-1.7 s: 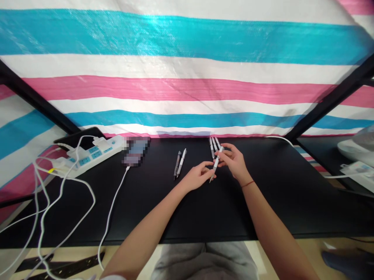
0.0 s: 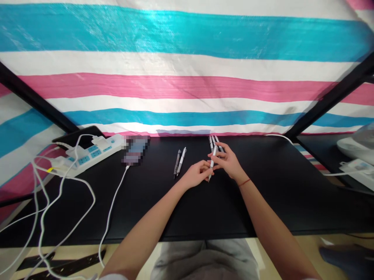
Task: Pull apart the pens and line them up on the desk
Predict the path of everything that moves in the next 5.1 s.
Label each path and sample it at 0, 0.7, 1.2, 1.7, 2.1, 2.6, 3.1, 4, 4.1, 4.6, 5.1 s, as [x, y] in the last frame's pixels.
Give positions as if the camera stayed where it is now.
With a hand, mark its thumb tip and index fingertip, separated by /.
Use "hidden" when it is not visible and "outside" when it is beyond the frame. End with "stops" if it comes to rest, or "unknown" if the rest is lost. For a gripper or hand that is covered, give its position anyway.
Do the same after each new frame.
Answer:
white pen: [213, 162] [212, 161] [213, 161] [213, 161] [213, 161] [214, 161] [214, 156] [210, 148] [211, 148] [229, 146] [224, 146]
left hand: [214, 170]/[212, 170] [215, 170]/[211, 170] [215, 170]/[212, 169] [215, 170]/[211, 170] [215, 169]/[212, 169] [215, 170]/[212, 169] [214, 167]/[212, 165] [203, 157]/[203, 156] [205, 158]/[206, 157] [209, 162]/[211, 161] [210, 164]/[211, 161]
right hand: [214, 157]/[215, 144] [213, 157]/[215, 144] [214, 158]/[215, 144] [213, 158]/[215, 144] [213, 157]/[216, 142] [213, 157]/[214, 144] [213, 154]/[218, 139] [205, 159]/[203, 155] [208, 157]/[206, 157] [231, 148]/[230, 151] [227, 152]/[226, 149]

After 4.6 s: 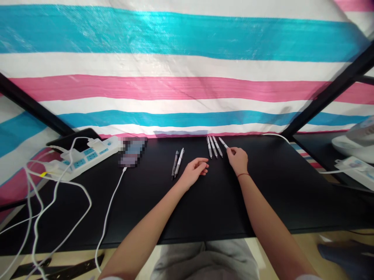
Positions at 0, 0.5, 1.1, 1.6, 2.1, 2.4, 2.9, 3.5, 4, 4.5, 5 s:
white pen: [179, 162] [179, 162] [180, 157] [202, 158] [203, 155] [205, 154] stops
left hand: [207, 163]/[209, 161] [208, 165]/[208, 161] [183, 157]/[181, 159] [198, 162]/[197, 161] [194, 158]/[195, 160] [193, 157]/[194, 163] [187, 153]/[189, 150] stops
right hand: [229, 149]/[228, 151] [224, 152]/[223, 149] [226, 150]/[224, 149] [210, 154]/[209, 155] [213, 152]/[213, 156] [214, 153]/[212, 150] [217, 150]/[216, 149] [220, 148]/[220, 151] [221, 147]/[221, 147] [221, 148]/[222, 147] [220, 149]/[221, 151]

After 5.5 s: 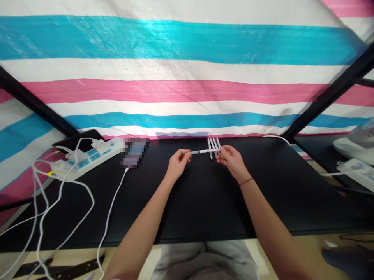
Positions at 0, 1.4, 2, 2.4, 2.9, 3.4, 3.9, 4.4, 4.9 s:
white pen: [204, 152] [205, 152] [211, 148] [213, 146] [209, 151] [207, 152] stops
right hand: [221, 149]/[221, 149] [223, 147]/[223, 149] [231, 145]/[231, 143] [234, 145]/[234, 144] [228, 146]/[228, 145] [225, 147]/[224, 148] [224, 149]/[224, 149] [223, 148]/[223, 151] [226, 146]/[224, 153]

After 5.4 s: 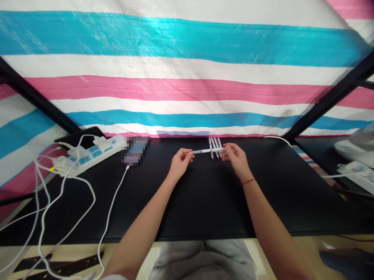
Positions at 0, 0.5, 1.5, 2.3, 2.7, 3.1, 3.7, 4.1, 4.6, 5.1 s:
white pen: [207, 150] [207, 151] [212, 149] [213, 163] stops
left hand: [192, 153]/[192, 152] [193, 153]/[193, 152] [198, 154]/[198, 157] [215, 172]/[214, 168] [215, 172]/[212, 171] stops
right hand: [227, 147]/[224, 147] [226, 148]/[224, 149] [233, 143]/[229, 147] [214, 155]/[218, 145] [212, 157]/[213, 147] stops

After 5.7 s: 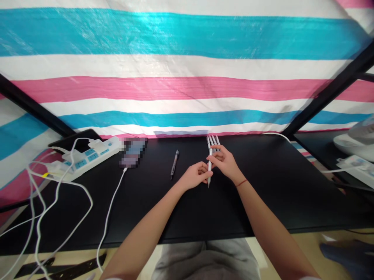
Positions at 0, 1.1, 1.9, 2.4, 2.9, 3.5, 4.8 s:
white pen: [210, 166] [208, 163] [225, 146] [223, 146] stops
dark gray pen: [175, 164] [175, 164] [175, 164] [175, 164] [181, 156] [202, 158] [203, 154]
left hand: [214, 174]/[210, 172] [213, 171]/[209, 170] [200, 159]/[198, 155] [197, 158]/[197, 155] [182, 158]/[180, 159] [195, 161]/[196, 161] [190, 155]/[191, 153]
right hand: [209, 157]/[210, 148] [209, 156]/[213, 142] [226, 152]/[226, 155] [224, 151]/[225, 155] [224, 150]/[222, 152] [210, 155]/[210, 160] [215, 153]/[216, 150]

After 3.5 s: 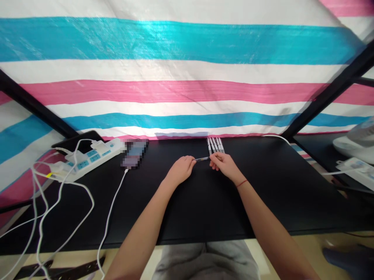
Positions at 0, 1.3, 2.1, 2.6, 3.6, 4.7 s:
dark gray pen: [202, 159] [203, 155] [204, 154] [205, 151] stops
left hand: [195, 162]/[197, 162] [191, 156]/[192, 155] [191, 156]/[192, 155] [188, 154]/[189, 153] [184, 152]/[185, 151] [186, 152]/[187, 151]
right hand: [211, 156]/[211, 161] [216, 154]/[216, 152] [217, 152]/[216, 151] [221, 150]/[220, 148] [228, 146]/[227, 146] [223, 148]/[223, 148]

